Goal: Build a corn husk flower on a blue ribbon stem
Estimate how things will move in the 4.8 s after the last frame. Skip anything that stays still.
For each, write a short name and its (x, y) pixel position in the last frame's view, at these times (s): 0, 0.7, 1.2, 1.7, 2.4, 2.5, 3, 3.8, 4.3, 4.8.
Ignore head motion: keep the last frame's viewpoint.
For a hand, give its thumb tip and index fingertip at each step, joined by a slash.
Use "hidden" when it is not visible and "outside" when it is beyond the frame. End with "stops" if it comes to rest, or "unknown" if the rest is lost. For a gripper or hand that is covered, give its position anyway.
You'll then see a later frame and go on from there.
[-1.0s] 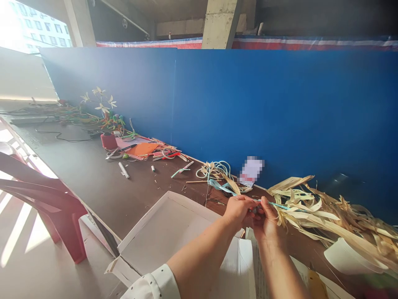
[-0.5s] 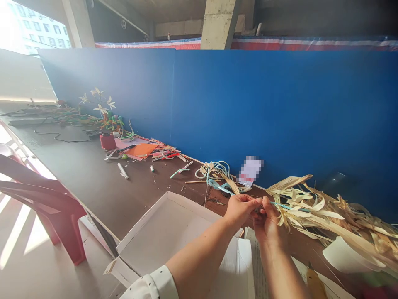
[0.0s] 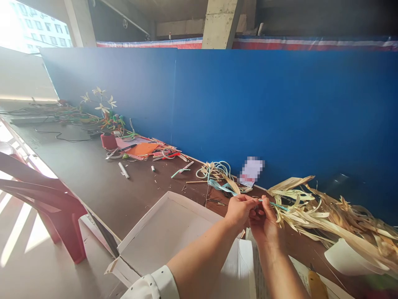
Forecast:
corn husk flower with blue ribbon stem: (278, 208) (251, 208) (254, 208) (257, 207) (257, 205) (256, 206) (252, 208) (249, 206) (253, 205) (254, 204)
left hand: (261, 199)/(256, 203) (243, 190)/(241, 194) (254, 196)/(254, 199) (258, 197)/(256, 198) (257, 197)/(252, 199) (257, 196)/(253, 199) (257, 194)/(253, 197) (248, 190)/(246, 193) (252, 193)/(251, 195) (251, 195)/(250, 196)
right hand: (264, 199)/(263, 199) (259, 198)/(254, 197) (260, 198)/(254, 192) (262, 196)/(258, 192) (262, 196)/(260, 193) (262, 196)/(259, 193) (259, 195)/(256, 192) (252, 194)/(250, 191) (259, 194)/(256, 192) (261, 196)/(257, 194)

